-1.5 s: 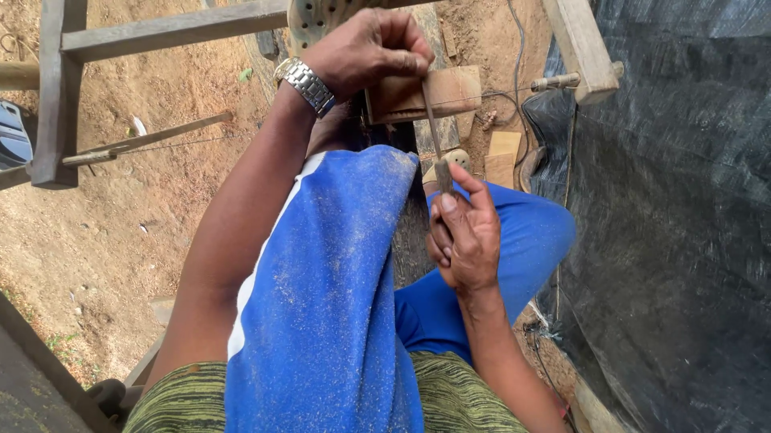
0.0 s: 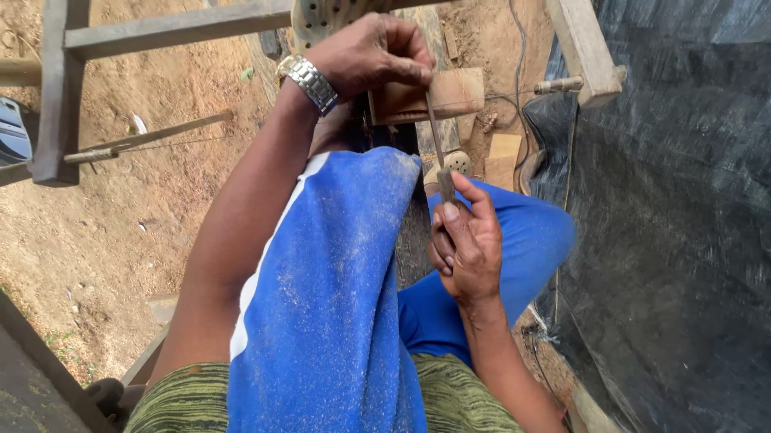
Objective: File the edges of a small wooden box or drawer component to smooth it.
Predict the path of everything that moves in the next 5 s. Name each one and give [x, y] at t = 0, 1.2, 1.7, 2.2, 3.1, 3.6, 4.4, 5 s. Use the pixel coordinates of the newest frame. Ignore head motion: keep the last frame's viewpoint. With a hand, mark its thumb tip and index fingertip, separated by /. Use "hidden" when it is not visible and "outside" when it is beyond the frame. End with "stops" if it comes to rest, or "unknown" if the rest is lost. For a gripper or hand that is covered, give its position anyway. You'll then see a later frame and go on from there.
thin metal file with wooden handle: [441, 160] [442, 129] [435, 117] [442, 148] [437, 118] [441, 145] [437, 125] [438, 148]
left hand: [426, 76]/[422, 71] [427, 39]/[422, 38] [422, 28]/[417, 33] [428, 60]/[423, 61] [421, 22]/[416, 30] [426, 59]/[422, 59] [426, 35]/[419, 38] [424, 60]/[421, 57]
right hand: [449, 209]/[454, 177] [451, 178]/[456, 144] [444, 165]/[450, 134] [449, 196]/[454, 164] [444, 166]/[450, 132] [448, 193]/[454, 162] [445, 174]/[450, 142] [446, 195]/[451, 163]

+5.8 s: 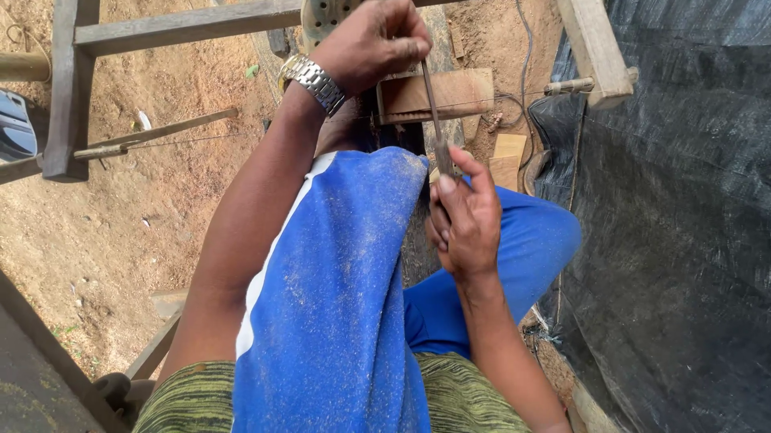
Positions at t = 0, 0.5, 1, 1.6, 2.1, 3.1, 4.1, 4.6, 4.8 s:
thin metal file with wooden handle: [438, 133] [440, 166] [441, 136] [438, 123] [439, 144] [444, 140] [441, 148] [443, 159] [439, 147]
left hand: [427, 47]/[422, 46] [429, 84]/[427, 79] [426, 46]/[420, 43] [424, 32]/[420, 33] [428, 57]/[425, 54] [432, 48]/[425, 49] [430, 64]/[427, 66] [429, 72]/[428, 71] [429, 62]/[424, 61]
right hand: [445, 182]/[452, 150] [447, 216]/[454, 184] [450, 186]/[455, 153] [445, 171]/[451, 139] [446, 190]/[452, 158] [453, 188]/[458, 156] [449, 197]/[455, 167] [451, 207]/[456, 175] [447, 195]/[452, 164]

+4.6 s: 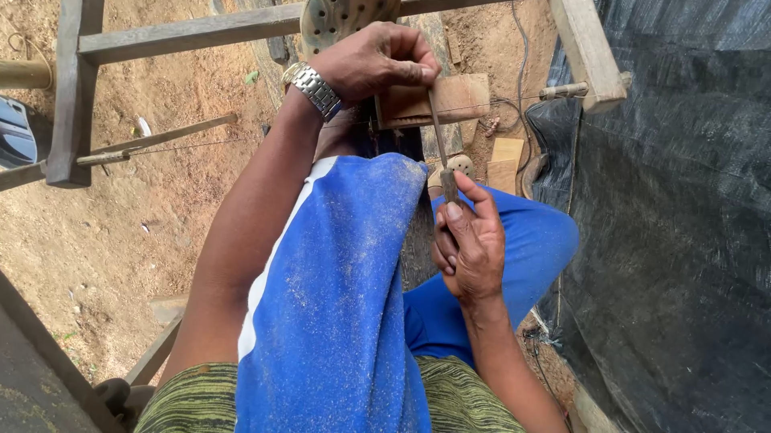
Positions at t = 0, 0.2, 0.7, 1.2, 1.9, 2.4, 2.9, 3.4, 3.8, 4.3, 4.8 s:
thin metal file with wooden handle: [445, 161] [441, 149] [446, 164] [441, 130] [430, 120] [435, 164] [436, 159] [436, 130] [435, 162] [441, 162] [436, 126]
left hand: [431, 75]/[431, 74] [432, 66]/[426, 65] [434, 79]/[431, 80] [427, 38]/[425, 40] [414, 27]/[410, 28] [424, 81]/[421, 79] [424, 76]/[421, 71] [424, 38]/[417, 39] [424, 81]/[421, 79] [427, 78]/[424, 76] [424, 35]/[418, 37]
right hand: [452, 209]/[458, 177] [448, 197]/[454, 166] [455, 213]/[460, 181] [450, 180]/[455, 147] [436, 167]/[441, 134] [443, 210]/[449, 179] [444, 208]/[450, 176] [444, 176]/[450, 145] [444, 209]/[450, 179] [449, 210]/[454, 177] [446, 173]/[449, 141]

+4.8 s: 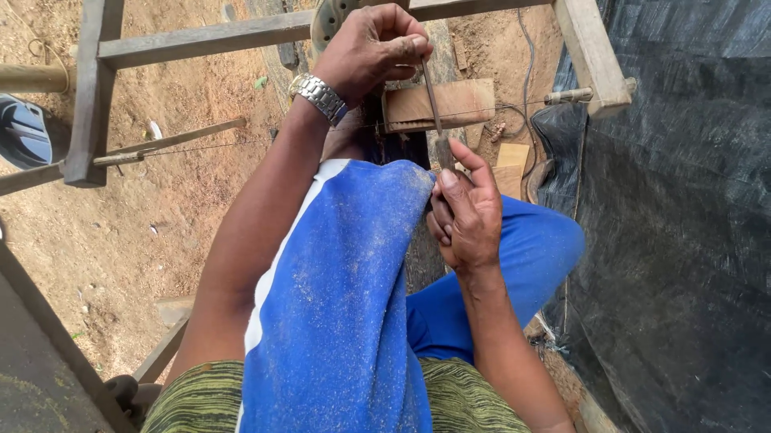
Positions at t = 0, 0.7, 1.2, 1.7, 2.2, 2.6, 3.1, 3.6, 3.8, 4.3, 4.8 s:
thin metal file with wooden handle: [438, 129] [438, 126] [440, 140] [441, 166] [439, 155] [431, 145] [436, 173] [431, 136] [435, 167] [433, 131] [431, 141]
left hand: [426, 39]/[421, 42] [422, 36]/[419, 40] [428, 53]/[425, 56] [427, 85]/[424, 86] [424, 72]/[419, 71] [418, 61]/[416, 59] [423, 92]/[421, 90] [415, 46]/[414, 48] [421, 86]/[419, 84] [418, 41]/[416, 41] [420, 57]/[417, 58]
right hand: [448, 175]/[452, 144] [447, 175]/[452, 143] [447, 187]/[454, 155] [450, 213]/[455, 181] [447, 204]/[453, 171] [438, 192]/[443, 162] [443, 220]/[449, 189] [439, 184]/[443, 153] [443, 216]/[448, 183] [440, 178]/[444, 146] [437, 189]/[443, 158]

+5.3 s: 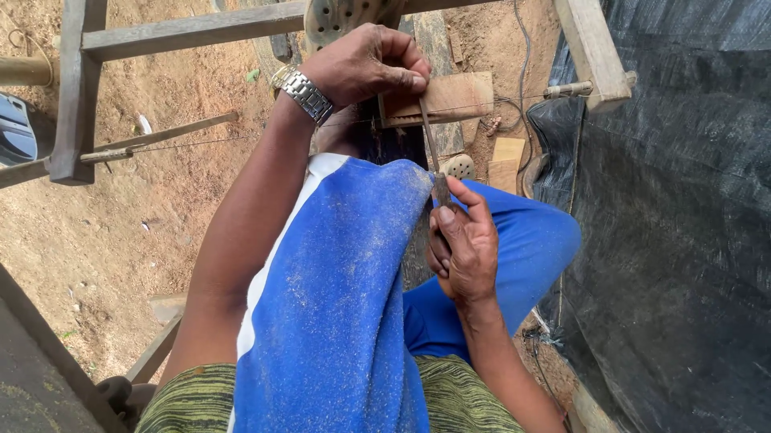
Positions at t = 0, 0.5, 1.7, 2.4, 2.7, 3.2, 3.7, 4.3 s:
thin metal file with wooden handle: [436, 165] [435, 142] [429, 125] [432, 128] [438, 150] [432, 125] [435, 139] [440, 160]
left hand: [423, 83]/[421, 81] [417, 54]/[416, 52] [417, 34]/[414, 35] [421, 35]/[418, 38] [424, 66]/[423, 64] [417, 32]/[417, 33] [422, 50]/[420, 51] [428, 79]/[427, 78]
right hand: [444, 214]/[449, 182] [442, 192]/[449, 158] [436, 173]/[442, 142] [440, 175]/[443, 144] [446, 201]/[451, 169] [441, 172]/[444, 141] [442, 186]/[447, 154] [449, 207]/[453, 176]

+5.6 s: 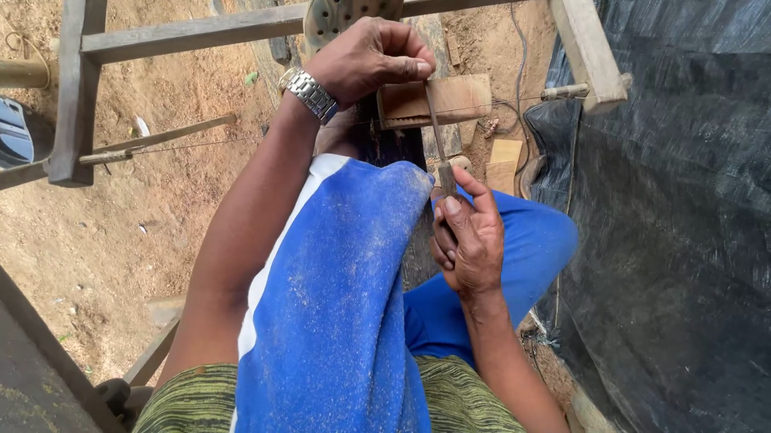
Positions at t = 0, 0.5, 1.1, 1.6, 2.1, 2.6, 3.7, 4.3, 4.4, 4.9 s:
thin metal file with wooden handle: [442, 153] [438, 125] [436, 126] [439, 155] [441, 147] [434, 127] [455, 156] [448, 131] [449, 130] [465, 126]
wooden frame bow saw: [290, 19] [290, 19] [290, 19] [290, 19] [290, 19] [290, 19] [324, 47] [292, 32] [291, 28] [294, 24]
left hand: [428, 70]/[426, 68] [422, 34]/[422, 37] [421, 35]/[420, 39] [427, 74]/[424, 77] [426, 63]/[425, 63] [418, 31]/[420, 35] [145, 130]/[105, 110] [116, 127]/[80, 106] [111, 124]/[79, 104] [132, 107]/[97, 84]
right hand: [451, 203]/[456, 171] [451, 172]/[453, 140] [444, 173]/[447, 142] [451, 204]/[454, 173] [453, 197]/[457, 163] [442, 170]/[446, 139] [462, 201]/[467, 170] [454, 179]/[462, 146] [457, 177]/[462, 147] [470, 173]/[479, 140]

